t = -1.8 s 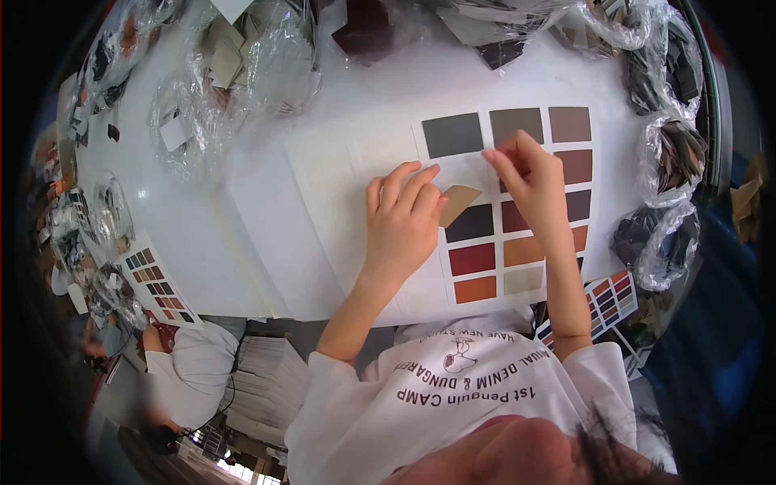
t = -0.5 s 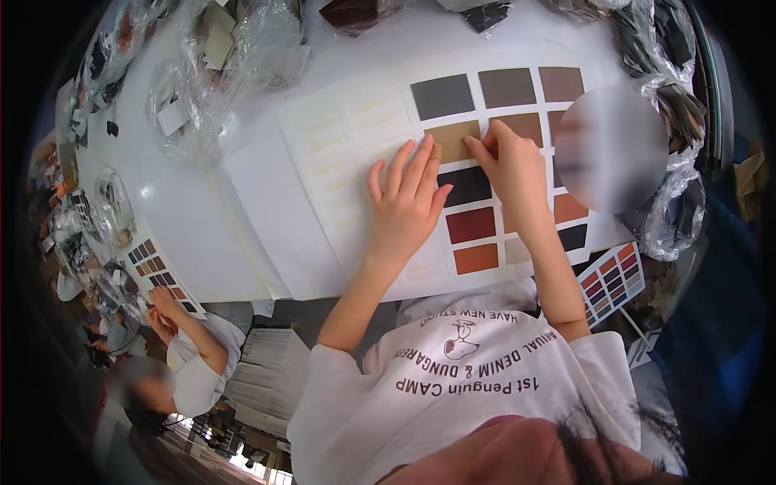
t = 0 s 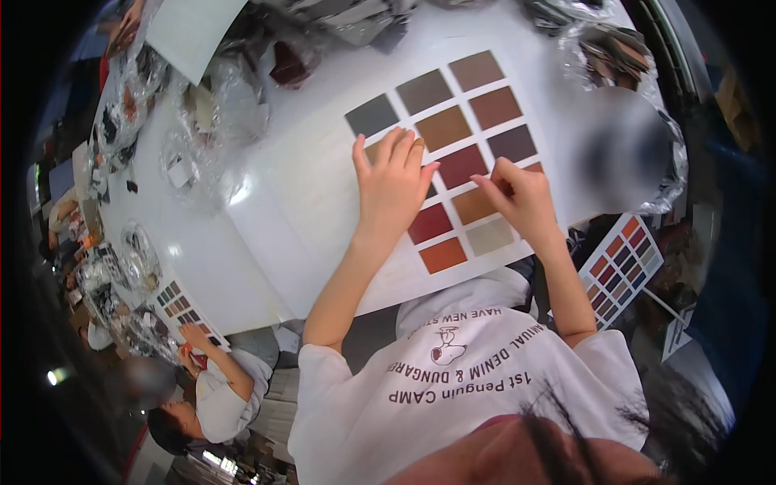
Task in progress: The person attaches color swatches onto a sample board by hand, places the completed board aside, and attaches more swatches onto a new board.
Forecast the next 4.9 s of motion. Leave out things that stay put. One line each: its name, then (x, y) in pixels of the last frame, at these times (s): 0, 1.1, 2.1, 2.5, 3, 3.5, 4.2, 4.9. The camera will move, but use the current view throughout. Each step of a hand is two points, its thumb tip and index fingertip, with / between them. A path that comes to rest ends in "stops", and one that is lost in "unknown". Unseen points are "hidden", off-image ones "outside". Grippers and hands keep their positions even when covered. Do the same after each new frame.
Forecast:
navy blue swatch: hidden hidden (355, 146) (321, 141) stops
brown swatch: hidden (592, 82) (351, 187) (373, 190) (387, 186) (384, 186) (373, 169) (367, 169)
left hand: (431, 163)/(425, 140) (617, 92)/(615, 92) (300, 216)/(302, 214) (302, 196)/(302, 189) (310, 185)/(309, 188) (312, 187)/(312, 181) (324, 224)/(314, 207) (348, 215)/(330, 192)
right hand: (476, 179)/(499, 186) (655, 171)/(659, 171) (385, 140)/(374, 115) (334, 130)/(343, 131) (332, 133)/(342, 135) (340, 130)/(353, 128) (350, 167)/(362, 170) (346, 165)/(360, 163)

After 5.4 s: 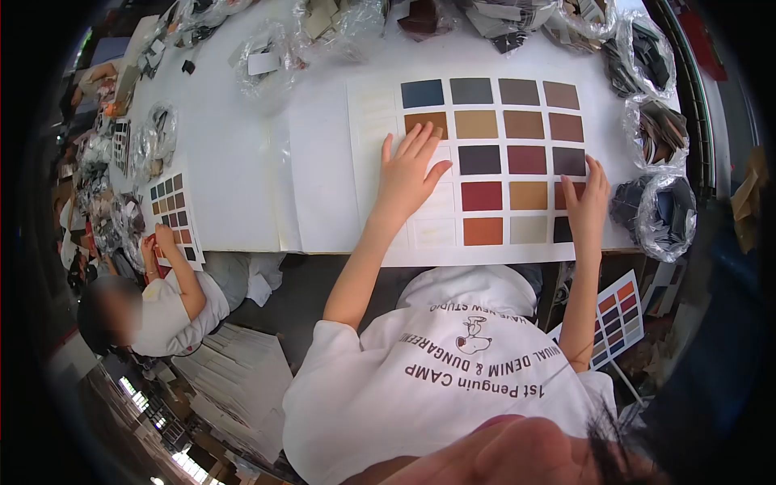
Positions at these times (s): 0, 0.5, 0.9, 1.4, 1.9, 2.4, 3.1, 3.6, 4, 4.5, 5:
white sample board with swatches: (463, 164) (377, 182) (251, 207) stops
white sample board with fewer swatches: hidden hidden outside outside outside outside (257, 190) (276, 231) (451, 184) (460, 163) (464, 163)
tan swatch: (475, 124) (356, 148) (233, 188) stops
navy blue swatch: (422, 93) (307, 136) (210, 178) stops
brown swatch: (426, 124) (319, 159) (215, 199) stops
left hand: (441, 161)/(428, 130) (302, 230)/(279, 221) (336, 141)/(317, 119) outside outside outside (238, 291)/(231, 274) (250, 327)/(248, 309) (353, 275)/(360, 263) (361, 244)/(352, 225) (361, 233)/(350, 218)
right hand: (566, 176)/(585, 156) (480, 191)/(495, 154) (383, 210)/(372, 183) (498, 220)/(494, 202) (499, 219)/(494, 203) (500, 221)/(495, 205) (533, 159)/(491, 153) (495, 137)/(454, 128) (604, 205)/(603, 175) (591, 187)/(595, 169) (589, 189)/(595, 172)

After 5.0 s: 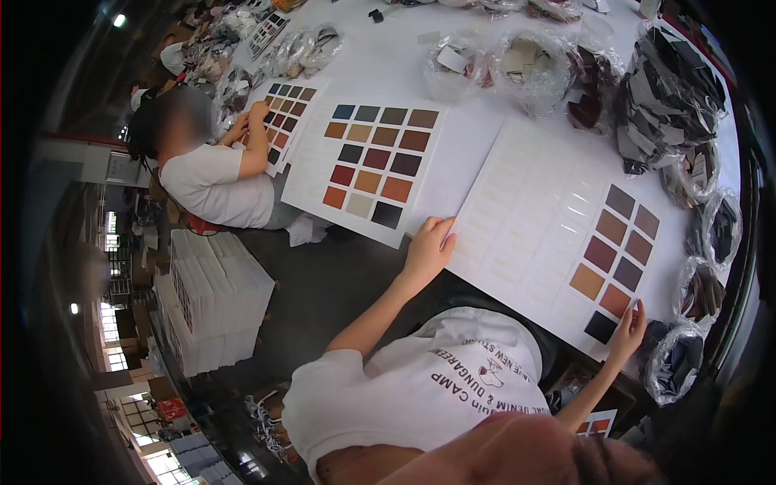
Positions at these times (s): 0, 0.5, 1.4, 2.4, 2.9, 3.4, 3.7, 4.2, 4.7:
rust orange swatch: hidden hidden hidden (458, 58) (479, 185) (515, 286) (543, 335) (551, 336) (537, 279)
light beige swatch: hidden hidden hidden hidden (530, 88) (614, 300) (576, 311) (575, 309) (580, 305)
left hand: (453, 235)/(452, 219) (453, 232)/(454, 219) (445, 92)/(454, 80) (449, 61)/(450, 52) (464, 183)/(469, 183) (504, 278)/(500, 276) (532, 321)/(532, 317) (541, 325)/(541, 321) (527, 273)/(536, 264)
right hand: (629, 311)/(640, 300) (629, 314)/(638, 305) (634, 248)/(635, 235) (516, 67)/(513, 66) (543, 95)/(543, 90) (623, 306)/(624, 311) (589, 314)/(590, 320) (585, 314)/(586, 321) (572, 303)/(576, 299)

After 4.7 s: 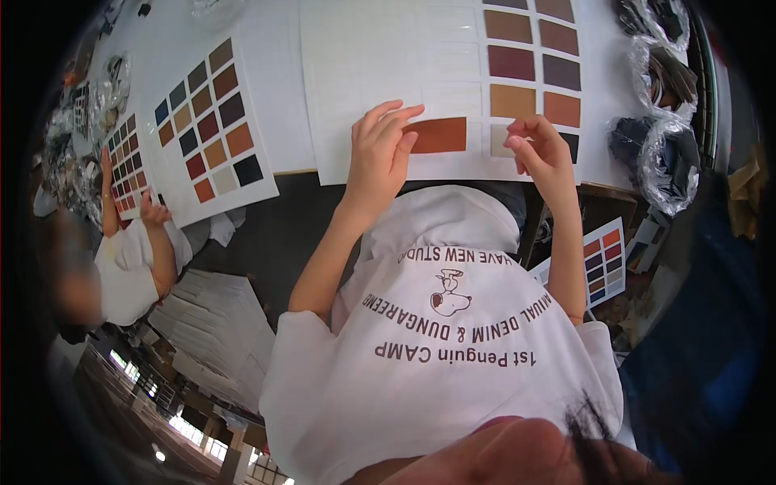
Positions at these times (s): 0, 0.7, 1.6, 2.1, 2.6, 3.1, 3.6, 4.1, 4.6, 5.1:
rust orange swatch: (436, 135) (467, 131) (457, 138) stops
left hand: (419, 135)/(424, 118) (363, 163)/(367, 149) (433, 173)/(438, 145) (382, 105)/(383, 83) (420, 196)/(434, 180) (417, 202)/(428, 186) (420, 202)/(431, 188) (410, 153)/(426, 142) outside outside
right hand: (503, 141)/(508, 132) (483, 134)/(489, 140) (474, 142)/(485, 149) (484, 159)/(490, 132) (450, 196)/(462, 142) (432, 208)/(435, 159) (446, 198)/(462, 148) (452, 196)/(456, 154) (492, 114)/(483, 96) unknown

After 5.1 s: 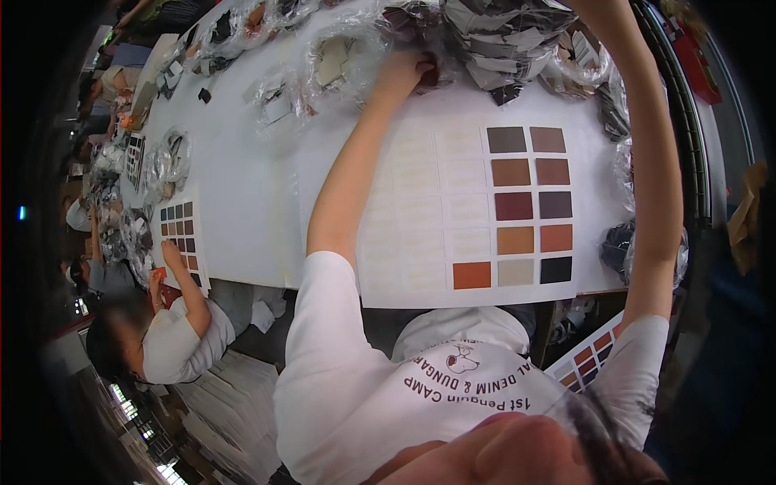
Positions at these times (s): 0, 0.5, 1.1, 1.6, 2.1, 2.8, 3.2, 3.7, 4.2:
dark red swatch: hidden hidden (420, 199) (412, 224) (460, 251) (465, 239) (466, 242) (467, 255) (469, 242)
charcoal black swatch: hidden hidden hidden (491, 208) (473, 211) stops
left hand: (435, 70)/(430, 64) (429, 57)/(423, 60) (401, 209)/(402, 192) (392, 227)/(394, 227) (439, 242)/(441, 240) (446, 234)/(454, 210) (444, 237)/(454, 218) (443, 260)/(449, 250) (449, 268)/(454, 249)
right hand: outside outside outside (506, 191)/(507, 188) (484, 202)/(491, 208) (481, 203)/(489, 211) (489, 217)/(502, 218) (484, 249)/(490, 254) (487, 242)/(491, 248)

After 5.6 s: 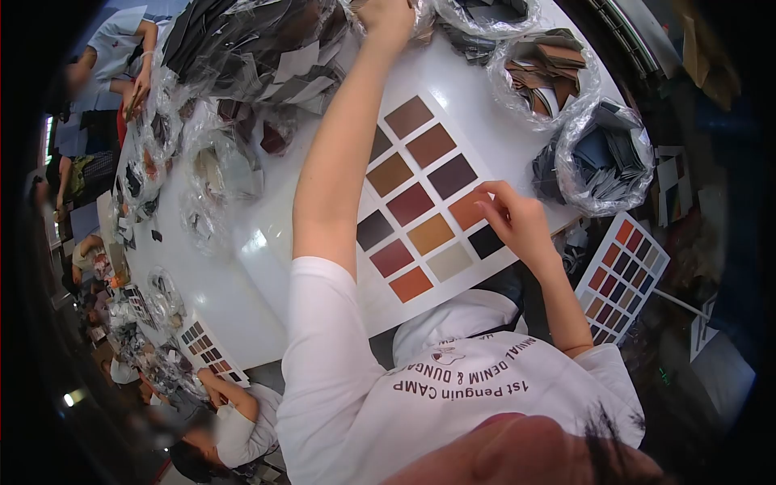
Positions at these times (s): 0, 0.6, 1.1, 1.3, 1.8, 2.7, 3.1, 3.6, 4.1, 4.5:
tan swatch: hidden hidden (368, 147) (355, 230) (343, 260) (319, 218) (331, 209) (337, 206) (335, 205) (336, 217)
dark gray swatch: hidden hidden hidden hidden (452, 39) (325, 181) (320, 176) (321, 176) (323, 176) (316, 178)
left hand: outside (413, 6)/(406, 2) (363, 158)/(339, 127) (353, 235)/(345, 218) (336, 269)/(338, 262) (308, 223)/(311, 219) (321, 213)/(315, 198) (326, 211)/(322, 200) (321, 208)/(317, 189) (322, 225)/(326, 227)
right hand: (482, 206)/(484, 188) (489, 16)/(476, 7) (487, 15)/(468, 4) (487, 9)/(473, 0) (465, 34)/(457, 29) (338, 174)/(349, 174) (340, 165)/(349, 166) (340, 166)/(348, 168) (342, 167)/(352, 161) (340, 204)/(350, 201)

